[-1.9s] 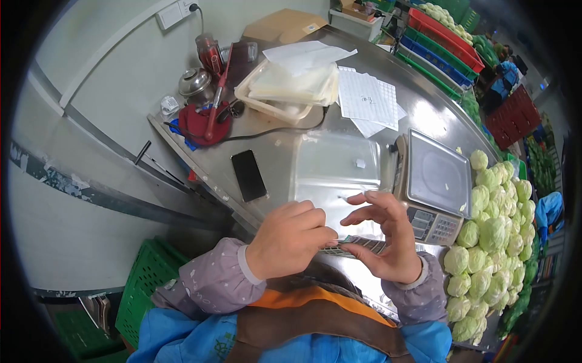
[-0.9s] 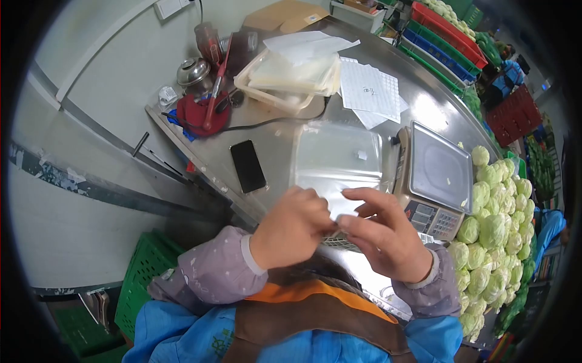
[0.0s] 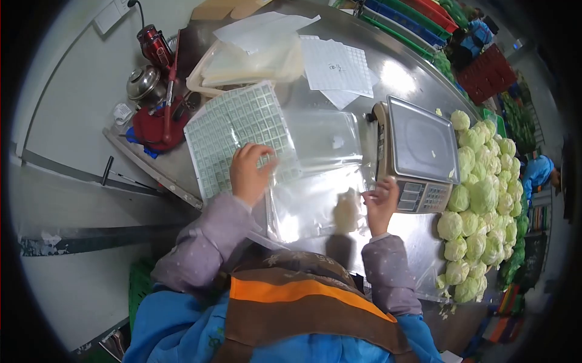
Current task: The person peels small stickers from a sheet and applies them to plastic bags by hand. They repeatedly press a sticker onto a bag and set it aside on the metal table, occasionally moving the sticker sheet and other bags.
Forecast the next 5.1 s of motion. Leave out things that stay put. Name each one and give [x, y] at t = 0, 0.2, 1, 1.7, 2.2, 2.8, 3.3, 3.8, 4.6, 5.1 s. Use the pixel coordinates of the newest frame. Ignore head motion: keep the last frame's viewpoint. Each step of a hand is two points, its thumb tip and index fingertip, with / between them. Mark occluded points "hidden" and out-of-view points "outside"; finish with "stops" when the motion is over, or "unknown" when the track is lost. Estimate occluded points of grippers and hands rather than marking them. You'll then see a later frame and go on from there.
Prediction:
green sticker sheet: [238, 141] [231, 144] [231, 144] [228, 142] [201, 141] [241, 246] [263, 252] [282, 240] [300, 236] [202, 149]
stack of clear plastic bags: [316, 175] [316, 174] [311, 175] [296, 155] stops
left hand: [287, 182]/[284, 179] [289, 217]/[287, 212] [291, 196]/[289, 191] [190, 121]/[170, 106] [177, 126]/[175, 124] [217, 216]/[218, 205] [248, 231]/[246, 229] [255, 227]/[264, 223] [277, 230]/[286, 224] [253, 162]/[251, 138]
right hand: [363, 195]/[382, 177] [355, 193]/[366, 175] [348, 198]/[351, 195] [307, 201]/[311, 176] [321, 155]/[327, 136] [253, 217]/[233, 179] [269, 237]/[268, 226] [292, 229]/[292, 192] [310, 235]/[302, 195] [361, 192]/[379, 167]

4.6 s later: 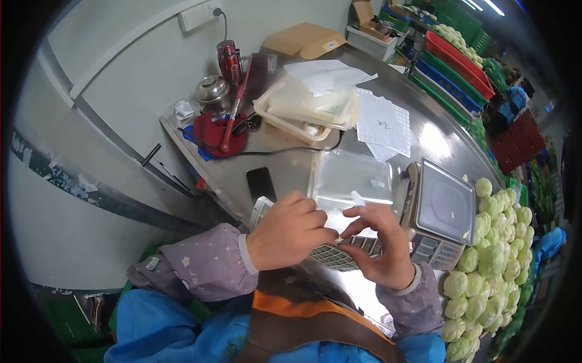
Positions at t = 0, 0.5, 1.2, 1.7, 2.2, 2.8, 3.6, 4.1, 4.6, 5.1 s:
green sticker sheet: [333, 252] [259, 167] [271, 171] [271, 171] [271, 171] [271, 171] [271, 171] [280, 173] [280, 185] [299, 222]
stack of clear plastic bags: [353, 191] [353, 191] [359, 207] [360, 207] [366, 203] [361, 205] [364, 203] [349, 179] stops
left hand: [321, 240]/[329, 236] [304, 188]/[307, 168] [325, 218]/[324, 217] [320, 227]/[320, 225] [332, 242]/[348, 216] [321, 243]/[321, 237] [319, 242]/[317, 239] [281, 133]/[274, 114] [274, 154]/[274, 149] [306, 205]/[312, 200]
right hand: [345, 248]/[354, 211] [384, 236]/[403, 217] [404, 239]/[417, 232] [405, 242]/[418, 234] [425, 235]/[437, 231] [382, 233]/[395, 224] [346, 265]/[346, 259] [326, 277]/[328, 249] [344, 216]/[354, 188] [330, 215]/[329, 190]

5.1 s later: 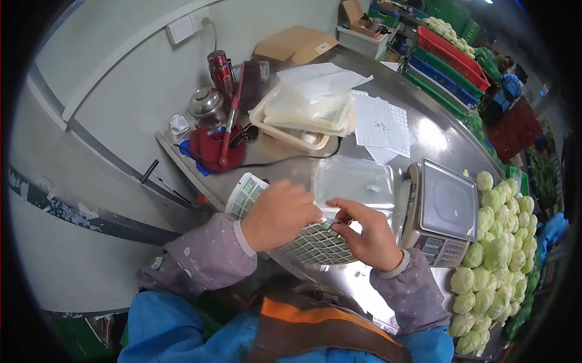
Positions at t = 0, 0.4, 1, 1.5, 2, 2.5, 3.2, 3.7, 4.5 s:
green sticker sheet: [305, 238] [310, 245] [312, 245] [313, 249] [317, 249] [316, 251] [301, 237] [280, 191] [273, 182]
stack of clear plastic bags: [355, 192] [355, 192] [355, 192] [355, 192] [355, 192] [355, 192] [355, 192] [355, 192] [361, 215]
left hand: [311, 222]/[316, 217] [321, 227]/[320, 223] [323, 220]/[323, 216] [322, 223]/[325, 220] [334, 230]/[337, 229] [338, 234]/[338, 234] [337, 228]/[338, 227] [311, 173]/[314, 164] [334, 244]/[341, 228]
right hand: [335, 230]/[332, 206] [333, 235]/[335, 222] [338, 241]/[339, 222] [344, 242]/[342, 223] [355, 239]/[370, 204] [355, 243]/[357, 207] [347, 238]/[358, 214] [393, 233]/[415, 214] [377, 243]/[391, 231]

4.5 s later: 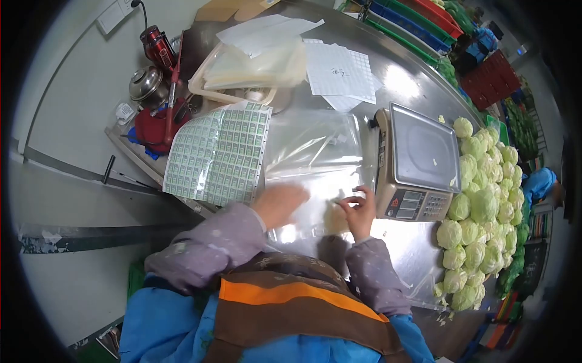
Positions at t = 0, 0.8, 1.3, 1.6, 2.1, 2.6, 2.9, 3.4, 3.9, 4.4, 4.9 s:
green sticker sheet: [218, 154] [218, 154] [218, 154] [220, 147] [208, 150] [229, 182] [247, 200] [256, 211] [254, 210] [244, 193] [246, 196]
stack of clear plastic bags: [316, 177] [316, 176] [322, 174] [305, 157] stops
left hand: [296, 211]/[301, 192] [290, 197]/[291, 194] [299, 177]/[306, 156] [235, 85]/[225, 78] [247, 147]/[247, 119] [265, 171]/[269, 152] [289, 190]/[303, 162] [293, 191]/[291, 192] [299, 197]/[299, 194] [308, 215]/[308, 212] [310, 218]/[310, 212]
right hand: [347, 202]/[361, 187] [331, 223]/[331, 211] [305, 250]/[304, 219] [303, 253]/[305, 221] [302, 251]/[303, 219] [317, 190]/[323, 165] [305, 190]/[313, 170] [322, 204]/[313, 194] [319, 218]/[326, 173] [320, 218]/[326, 179] [323, 220]/[325, 186]

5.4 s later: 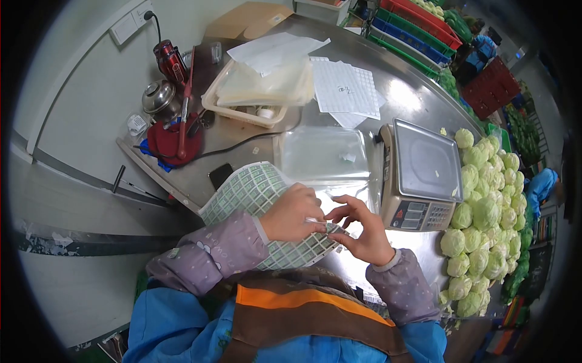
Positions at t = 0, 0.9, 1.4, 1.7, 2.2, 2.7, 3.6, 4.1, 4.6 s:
green sticker sheet: [264, 213] [233, 194] [233, 194] [233, 194] [233, 194] [233, 194] [236, 199] [253, 210] [270, 187]
stack of clear plastic bags: [326, 177] [326, 177] [326, 190] [329, 190] [333, 187] [331, 185] stops
left hand: [321, 233]/[318, 226] [305, 210]/[311, 194] [302, 224]/[302, 222] [307, 175]/[306, 171] [314, 222]/[325, 195] [308, 201]/[310, 200] [252, 168]/[246, 147] [281, 187]/[278, 173] [237, 159]/[241, 147]
right hand: [332, 234]/[337, 199] [367, 205]/[374, 188] [364, 214]/[373, 199] [371, 224]/[374, 221] [343, 236]/[344, 235] [328, 246]/[328, 229] unknown

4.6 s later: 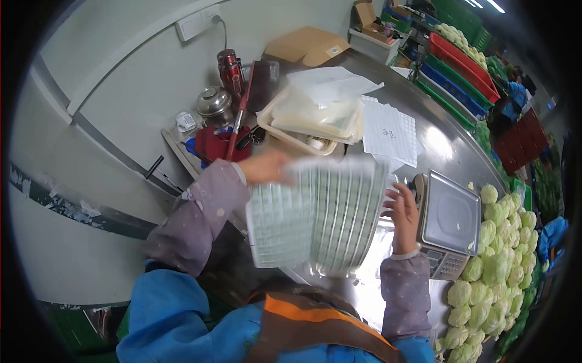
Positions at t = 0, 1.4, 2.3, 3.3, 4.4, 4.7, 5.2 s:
green sticker sheet: [314, 214] [307, 121] stops
stack of clear plastic bags: [368, 245] [357, 222] [354, 223] [350, 219] [367, 215] [368, 212] [357, 215]
left hand: [288, 183]/[293, 172] [331, 233]/[312, 206] [333, 215]/[323, 204] [328, 203]/[325, 199] [362, 207]/[350, 196] [359, 207]/[350, 198] [272, 223]/[259, 206]
right hand: [394, 200]/[391, 191] [380, 246]/[401, 231] [385, 220]/[405, 214] [380, 204]/[384, 214] [369, 237]/[393, 224] stops

